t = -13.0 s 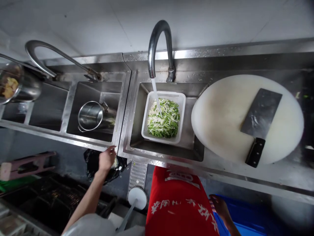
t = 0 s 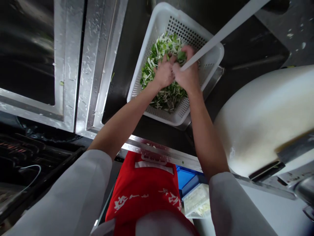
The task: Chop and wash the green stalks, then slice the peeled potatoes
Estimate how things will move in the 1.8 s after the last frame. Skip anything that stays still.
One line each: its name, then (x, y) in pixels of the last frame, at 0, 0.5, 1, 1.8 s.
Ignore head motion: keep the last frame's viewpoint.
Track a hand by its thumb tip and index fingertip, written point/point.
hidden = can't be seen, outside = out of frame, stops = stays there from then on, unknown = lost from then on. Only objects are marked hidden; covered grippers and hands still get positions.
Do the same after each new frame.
left hand: (177, 75)/(180, 66) (163, 96)/(165, 94) (165, 56)/(173, 64) (153, 55)/(162, 56)
right hand: (175, 65)/(176, 53) (170, 85)/(170, 85) (163, 73)/(163, 72) (161, 79)/(161, 79)

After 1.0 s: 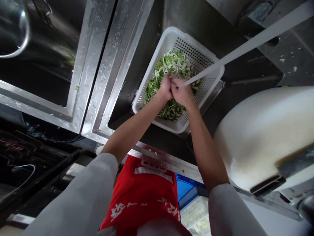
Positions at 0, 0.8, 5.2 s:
left hand: (171, 67)/(178, 75) (161, 67)/(169, 68) (168, 82)/(165, 84)
right hand: (169, 83)/(168, 82) (166, 88)/(166, 88) (173, 84)/(178, 83)

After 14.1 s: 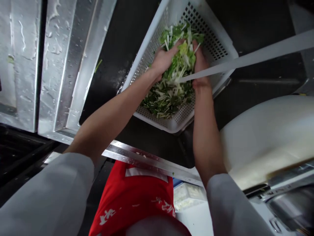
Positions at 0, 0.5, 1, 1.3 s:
chopped green and white stalks: (176, 69) (171, 74) (175, 74) (192, 64)
right hand: (193, 42)/(189, 40) (181, 81)/(178, 77) (188, 51)/(189, 51) (216, 49)/(227, 32)

